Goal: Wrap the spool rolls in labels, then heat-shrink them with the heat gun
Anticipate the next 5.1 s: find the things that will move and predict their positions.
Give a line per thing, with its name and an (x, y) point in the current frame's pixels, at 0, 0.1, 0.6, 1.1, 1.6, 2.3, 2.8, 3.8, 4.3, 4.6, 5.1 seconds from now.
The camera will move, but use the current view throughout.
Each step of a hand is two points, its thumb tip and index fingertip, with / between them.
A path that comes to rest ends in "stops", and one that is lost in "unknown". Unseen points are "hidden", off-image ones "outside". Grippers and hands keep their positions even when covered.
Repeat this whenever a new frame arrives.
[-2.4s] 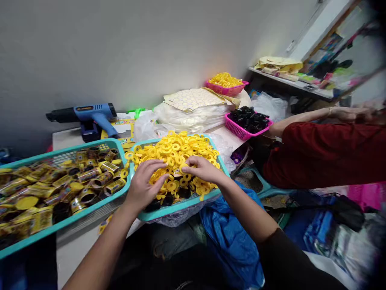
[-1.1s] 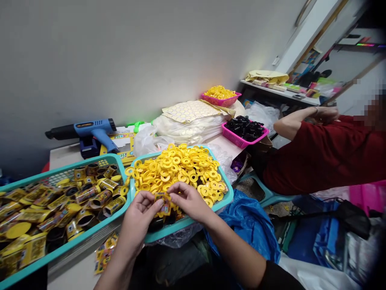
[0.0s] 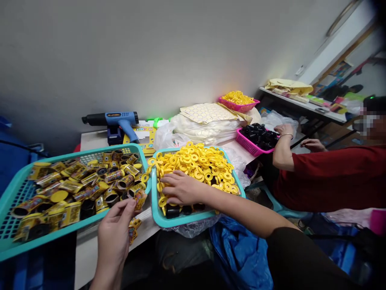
yellow printed label sleeve: (139, 199) (135, 202) (157, 205) (172, 214) (181, 216) (182, 217) (182, 217) (182, 216) (182, 215) (183, 215) (162, 220)
left hand: (134, 199)/(132, 200) (130, 201)/(130, 203) (152, 209)/(157, 211) (163, 219)/(169, 217) (176, 218)/(181, 216) (177, 217)/(179, 219) (177, 216)/(178, 221) (178, 216)/(179, 221) (179, 215)/(180, 218) (179, 215)/(180, 216) (151, 224)/(157, 222)
right hand: (164, 203)/(162, 193) (174, 197)/(172, 192) (169, 199)/(167, 192) (191, 195)/(187, 191) (198, 198)/(195, 193) (176, 203)/(170, 191) (183, 199)/(186, 197) (169, 203)/(162, 188) (183, 197)/(184, 194) (175, 198)/(178, 190) (176, 169)/(180, 173)

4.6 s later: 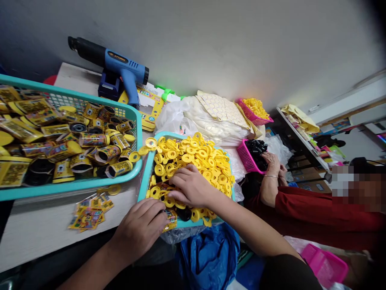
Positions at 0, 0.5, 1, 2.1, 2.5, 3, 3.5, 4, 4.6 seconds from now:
yellow printed label sleeve: (170, 219) (145, 221) (124, 222) (135, 218) (139, 216) (137, 213) (141, 213) (125, 208) (131, 208)
yellow printed label sleeve: hidden (179, 157) (169, 169) stops
left hand: (166, 218)/(167, 219) (129, 222)/(138, 223) (113, 221)/(115, 219) unknown
right hand: (166, 195)/(171, 186) (179, 163)/(182, 168) (161, 208)/(158, 197) (209, 214)/(204, 206) (163, 220)/(168, 208) (154, 209)/(160, 204) (155, 199)/(156, 198) (168, 207)/(167, 195) (176, 210)/(176, 195)

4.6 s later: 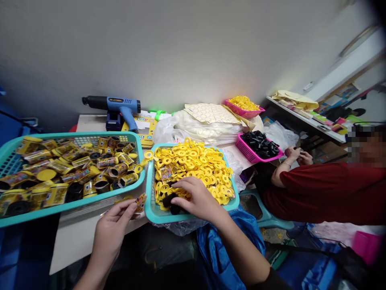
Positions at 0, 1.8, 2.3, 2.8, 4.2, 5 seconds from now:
yellow printed label sleeve: (139, 204) hidden hidden hidden (161, 220) (151, 228)
black spool roll with yellow cap: hidden hidden hidden (234, 189) (176, 219) (151, 238)
right hand: (173, 199)/(172, 189) (228, 194)/(224, 189) (223, 204)/(223, 195) (238, 197)/(235, 188) (181, 215)/(175, 210) (151, 257)/(166, 224)

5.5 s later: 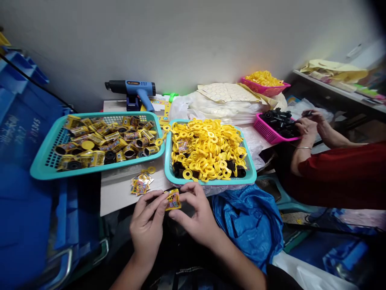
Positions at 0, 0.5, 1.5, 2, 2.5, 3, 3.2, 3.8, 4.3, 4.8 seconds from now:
yellow printed label sleeve: (173, 200) (181, 194) (179, 203) (177, 208) (176, 207) (177, 206) (176, 206) (176, 205) (178, 206) (173, 206)
black spool roll with yellow cap: (169, 197) (164, 206) (165, 215) (161, 221) (160, 221) (163, 215) (161, 219) (162, 219) (168, 215) (162, 213)
left hand: (164, 200)/(166, 194) (166, 210)/(162, 198) (170, 219)/(169, 204) (172, 221)/(169, 210) (170, 219)/(164, 212) (168, 215)/(165, 206) (169, 218)/(166, 210) (169, 218)/(166, 210) (171, 213)/(166, 207) (166, 214)/(159, 206)
right hand: (170, 212)/(173, 204) (183, 199)/(178, 199) (180, 211)/(173, 208) (176, 221)/(174, 216) (174, 223)/(175, 217) (176, 223)/(174, 216) (179, 219)/(174, 215) (176, 221)/(175, 214) (176, 222)/(174, 216) (170, 221)/(170, 214)

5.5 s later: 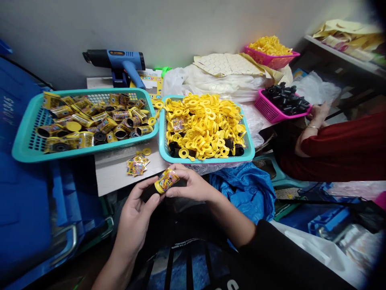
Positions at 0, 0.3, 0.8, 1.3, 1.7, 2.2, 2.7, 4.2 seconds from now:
yellow printed label sleeve: (167, 180) (168, 181) (171, 182) (170, 180) (170, 179) (171, 183) (171, 184) (136, 166)
black spool roll with yellow cap: (153, 190) (156, 192) (156, 196) (156, 195) (155, 191) (158, 193) (157, 195) (169, 177)
left hand: (158, 192)/(155, 180) (161, 195)/(156, 181) (167, 196)/(160, 184) (165, 195)/(160, 184) (165, 192)/(159, 181) (166, 190)/(160, 184) (165, 191)/(160, 185) (132, 169)/(126, 170)
right hand: (165, 198)/(163, 188) (167, 193)/(166, 188) (170, 196)/(168, 190) (172, 194)/(169, 186) (169, 193)/(168, 187) (171, 198)/(170, 191) (170, 200)/(167, 192) (162, 182)/(161, 172)

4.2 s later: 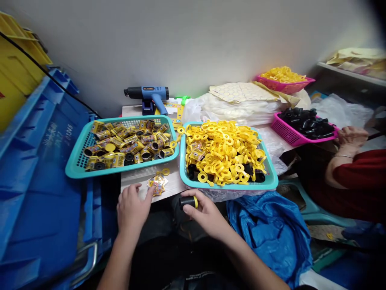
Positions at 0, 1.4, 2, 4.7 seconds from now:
black spool roll with yellow cap: (189, 202) (186, 203) (192, 195) (250, 214)
yellow printed label sleeve: hidden (165, 211) (169, 208) (240, 215)
left hand: (153, 190)/(147, 190) (168, 212)/(159, 187) (169, 209)/(165, 204) (146, 181)/(143, 177)
right hand: (182, 208)/(181, 196) (170, 210)/(170, 213) (199, 197)/(195, 188) (239, 213)/(229, 205)

